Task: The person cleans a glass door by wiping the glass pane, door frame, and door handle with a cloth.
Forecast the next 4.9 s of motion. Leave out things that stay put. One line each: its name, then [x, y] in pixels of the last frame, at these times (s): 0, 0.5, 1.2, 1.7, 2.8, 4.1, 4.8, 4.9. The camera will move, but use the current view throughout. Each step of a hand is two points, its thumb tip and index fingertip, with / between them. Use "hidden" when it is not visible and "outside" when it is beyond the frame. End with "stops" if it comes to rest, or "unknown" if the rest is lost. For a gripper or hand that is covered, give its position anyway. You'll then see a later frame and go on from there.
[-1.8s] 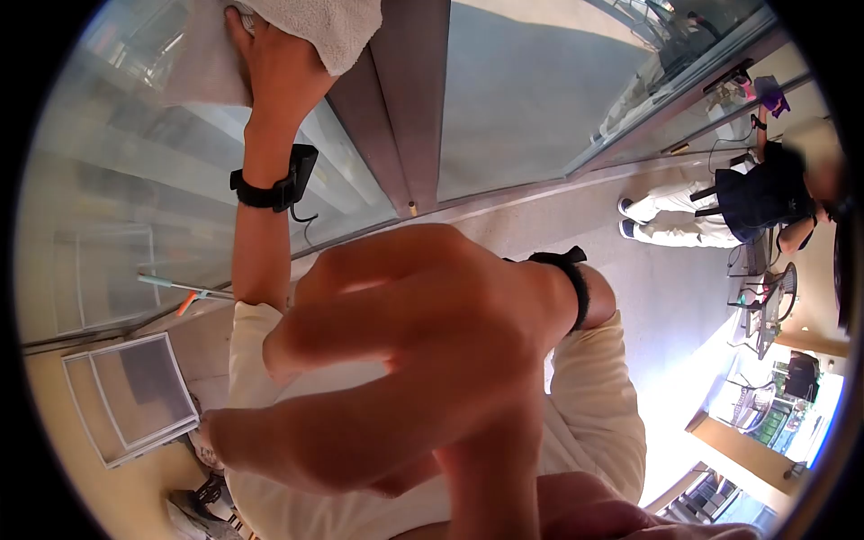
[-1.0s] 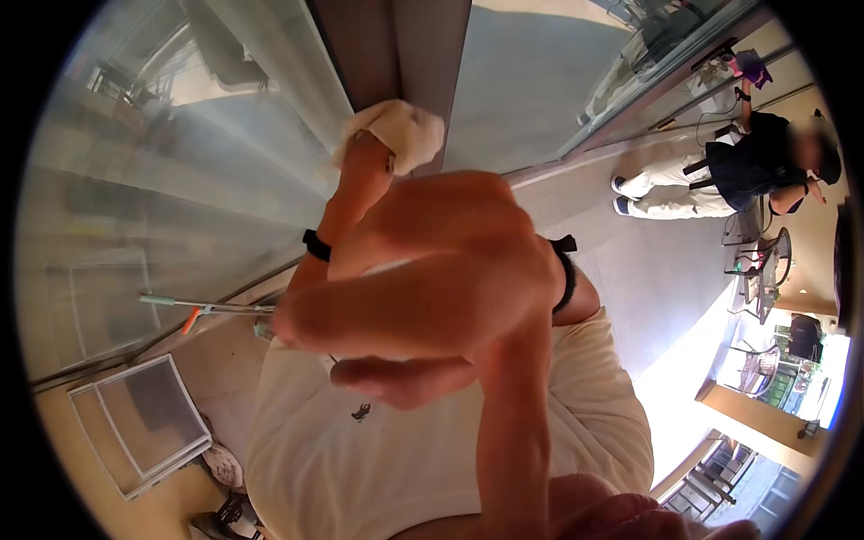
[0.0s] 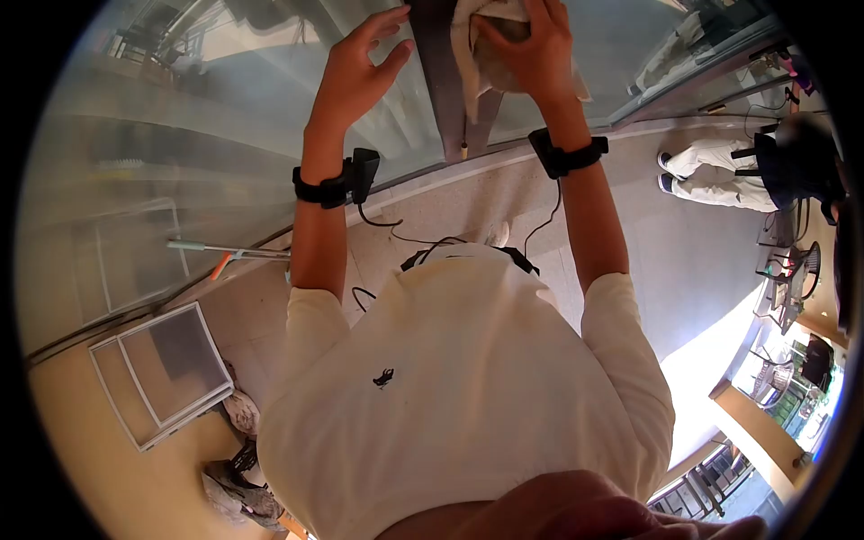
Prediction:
beige cleaning cloth: [493, 47] [455, 87] [428, 27] [431, 93] [468, 81] [703, 4] [743, 56] [732, 35]
brown-framed glass door: [607, 57] [607, 57] [607, 57] [607, 57] [607, 57] [633, 78] [650, 101] [648, 99]
left hand: [410, 45]/[411, 17] outside outside outside outside outside outside outside
right hand: [484, 15]/outside [455, 99]/[445, 82] [431, 28]/outside [435, 101]/[437, 75] [464, 78]/[488, 47] unknown

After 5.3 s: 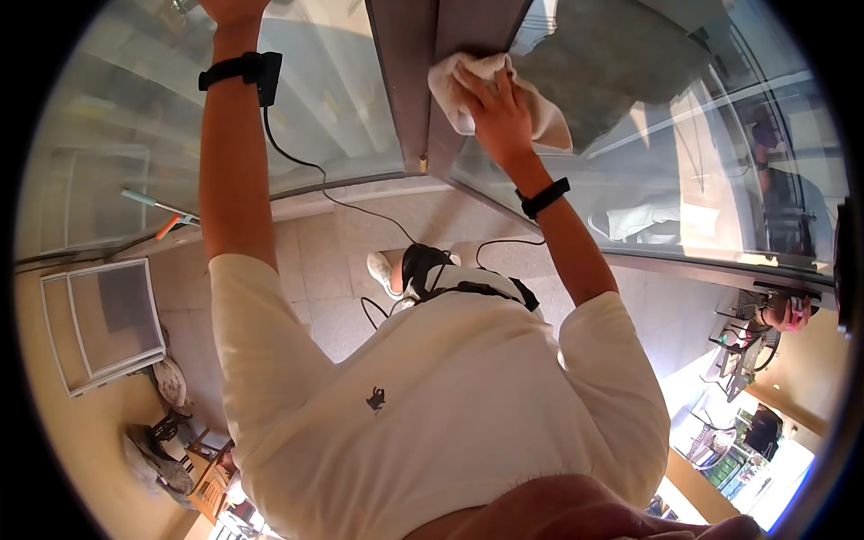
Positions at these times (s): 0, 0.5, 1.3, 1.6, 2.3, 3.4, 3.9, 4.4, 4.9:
beige cleaning cloth: [486, 92] [636, 66] [606, 53] [498, 123] [745, 377] [759, 385] [732, 364] [709, 347] [690, 334]
brown-framed glass door: [641, 135] [663, 188] [647, 203] [646, 199] [598, 242] [689, 291] [680, 370] [720, 394] [745, 410]
left hand: outside outside outside outside [378, 462]/[416, 500] [689, 484]/[710, 458] [639, 466]/[672, 455] unknown
right hand: [478, 103]/[457, 79] [629, 71]/[688, 34] [623, 80]/[653, 28] [493, 125]/[481, 103] [768, 392]/[788, 381] [805, 385]/[798, 374] [776, 387]/[784, 371] unknown

